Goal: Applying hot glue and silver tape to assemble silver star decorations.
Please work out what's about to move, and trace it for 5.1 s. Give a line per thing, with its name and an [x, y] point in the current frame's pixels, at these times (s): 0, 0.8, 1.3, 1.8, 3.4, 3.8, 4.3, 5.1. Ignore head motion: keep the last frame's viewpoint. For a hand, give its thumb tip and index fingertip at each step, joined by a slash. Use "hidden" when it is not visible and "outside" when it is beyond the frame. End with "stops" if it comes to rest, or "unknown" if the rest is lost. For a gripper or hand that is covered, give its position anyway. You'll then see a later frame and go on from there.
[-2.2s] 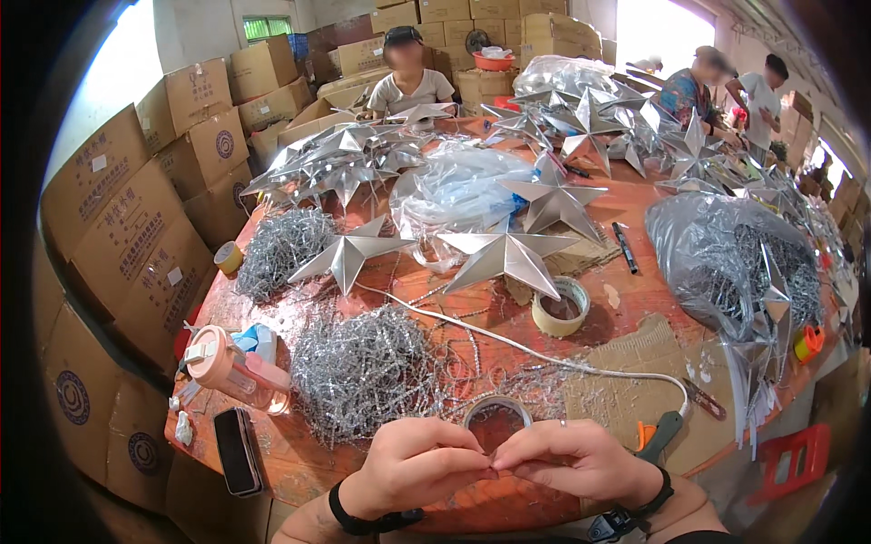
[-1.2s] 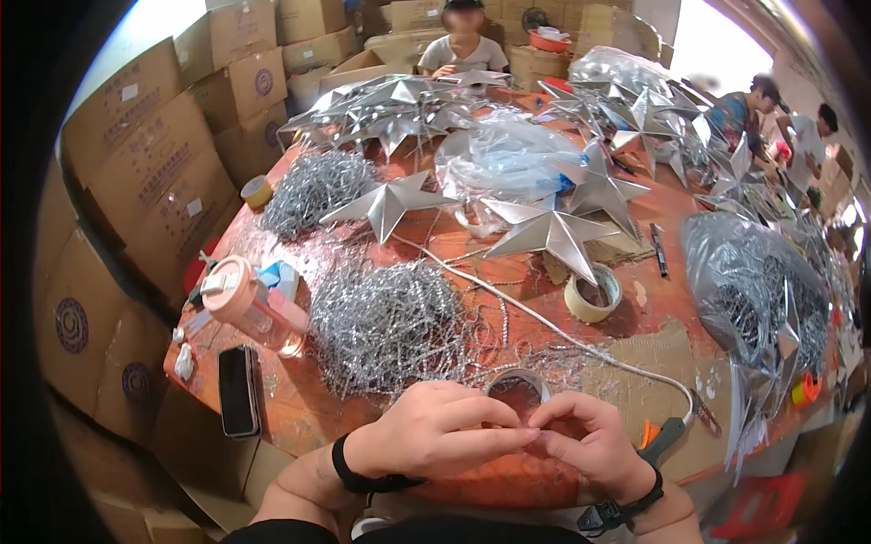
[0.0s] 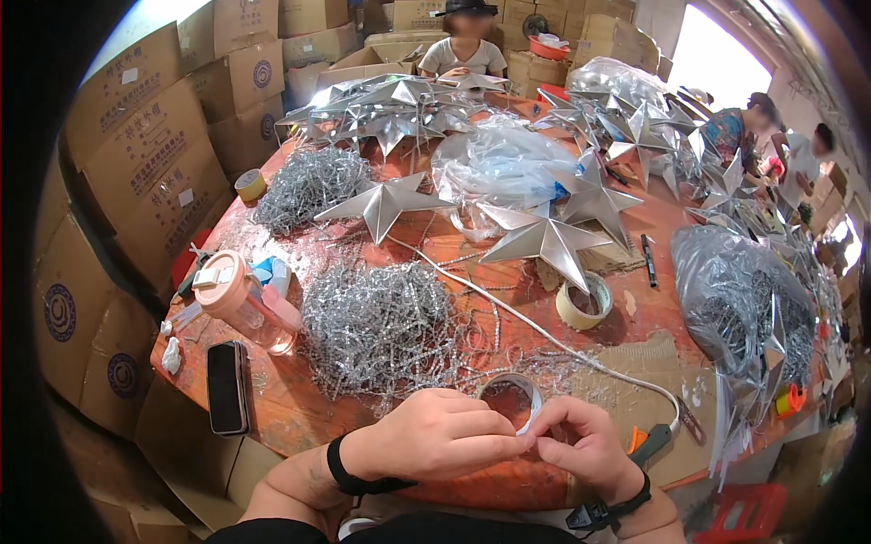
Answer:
left hand: [496, 455]/[522, 441] [498, 452]/[519, 441] [499, 442]/[524, 428] [497, 428]/[522, 408] [497, 423]/[507, 360] [494, 425]/[511, 369] [499, 422]/[511, 367] [510, 422]/[533, 375]
right hand: [536, 444]/[529, 436] [544, 434]/[540, 431] [523, 430]/[514, 422] [537, 421]/[516, 403] [510, 434]/[514, 419] [507, 440]/[509, 420] [512, 429]/[509, 413] [532, 428]/[533, 407]

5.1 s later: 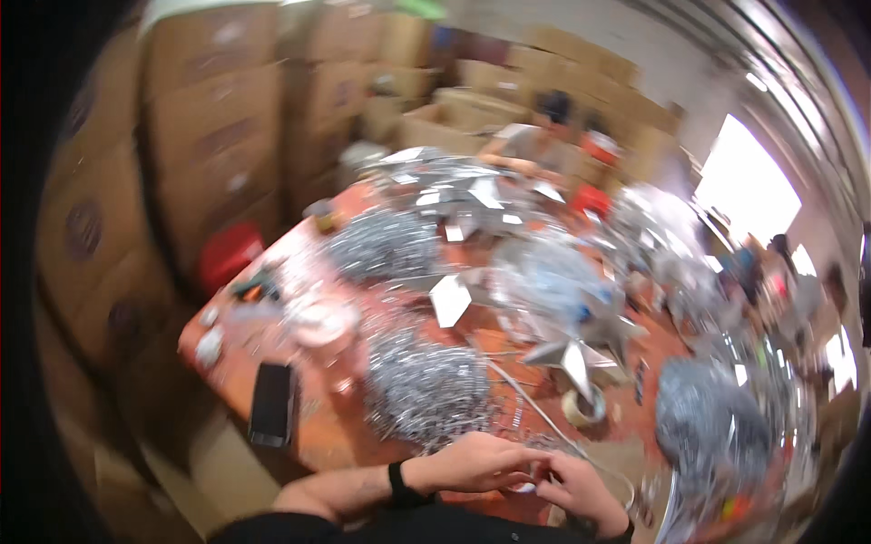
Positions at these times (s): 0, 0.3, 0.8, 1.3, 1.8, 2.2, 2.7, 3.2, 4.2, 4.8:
left hand: [523, 481]/[546, 452] [531, 479]/[555, 455] [525, 474]/[540, 464] [527, 479]/[539, 468] [522, 499]/[528, 494] [515, 509]/[522, 503] [519, 482]/[527, 478] [518, 468]/[521, 460] [509, 448]/[512, 448] [511, 449]/[513, 449]
right hand: [535, 487]/[538, 474] [549, 476]/[544, 461] [623, 438]/[619, 441] [662, 425]/[659, 424] [711, 434]/[707, 431] [662, 444]/[661, 444] [678, 449]/[678, 451] [681, 447]/[680, 447] [677, 444]/[672, 448] [666, 451]/[668, 451]

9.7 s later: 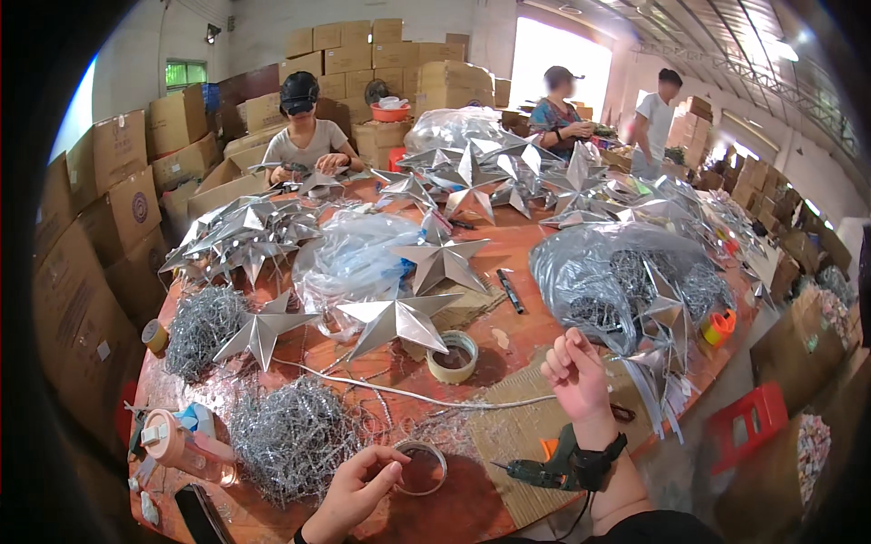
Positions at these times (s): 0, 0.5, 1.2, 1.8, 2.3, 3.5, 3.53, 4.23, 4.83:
left hand: [397, 468]/[405, 463] [407, 470]/[415, 466] [410, 489]/[419, 481] [397, 506]/[386, 486] [329, 471]/[329, 465] [414, 539]/[413, 531] [420, 541]/[421, 533] [461, 535]/[462, 527] outside/[472, 541]
right hand: [571, 341]/[576, 344] [638, 308]/[624, 279] outside/[527, 523] [392, 276]/[401, 215] [600, 227]/[610, 175] outside outside [482, 532]/[478, 527] outside/[495, 543]

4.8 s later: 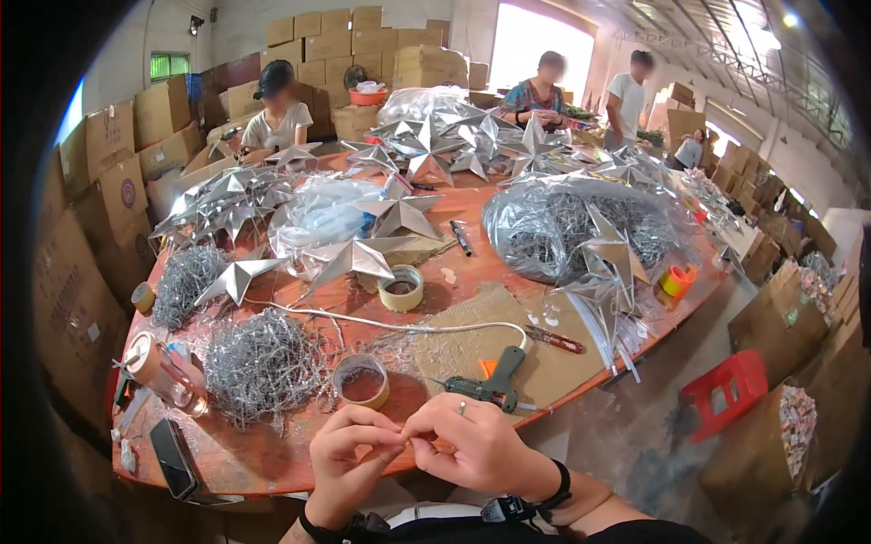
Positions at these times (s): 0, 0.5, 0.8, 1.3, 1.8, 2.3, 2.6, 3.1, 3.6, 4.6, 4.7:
left hand: [403, 448]/[398, 437] [425, 456]/[433, 439] [409, 447]/[421, 425] [376, 422]/[378, 411] [372, 436]/[370, 422] [390, 448]/[389, 430] [390, 444]/[389, 433] [386, 442]/[389, 433] [387, 450]/[391, 443] stops
right hand: [421, 441]/[415, 433] [446, 437]/[445, 428] [423, 428]/[430, 416] [404, 412]/[402, 400] [389, 419]/[380, 406] [403, 428]/[392, 420] [401, 431]/[391, 422] [398, 438]/[393, 429] [401, 449]/[394, 438] [398, 441]/[393, 432] [400, 441]/[394, 433]

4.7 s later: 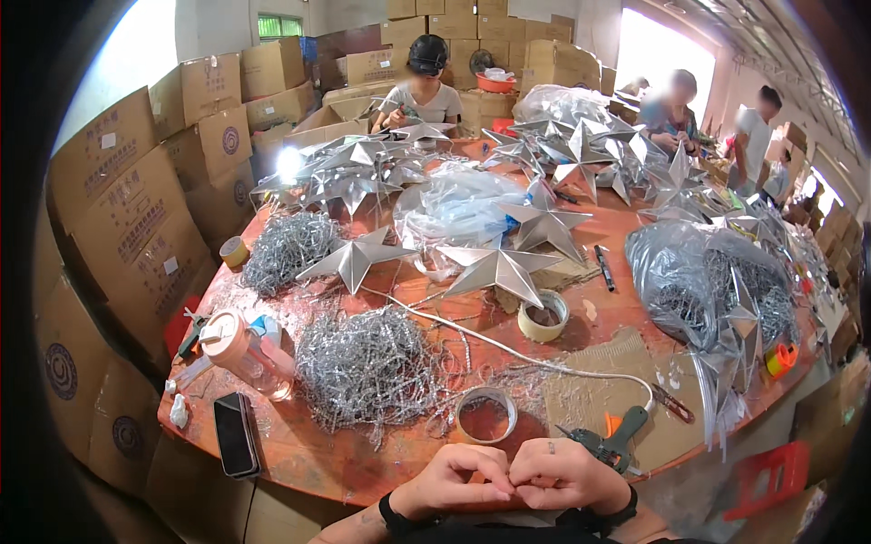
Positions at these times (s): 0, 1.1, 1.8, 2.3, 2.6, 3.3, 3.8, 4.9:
left hand: [503, 498]/[507, 496] [493, 473]/[493, 462] [486, 462]/[488, 452] [483, 454]/[487, 450] [484, 458]/[486, 453] [486, 462]/[488, 454] [481, 454]/[480, 450] [484, 468]/[489, 464]
right hand: [519, 494]/[517, 487] [579, 471]/[580, 467] [584, 476]/[584, 470] [587, 492]/[587, 487] [587, 501]/[589, 497] [596, 516]/[599, 513] [673, 495]/[675, 492] unknown

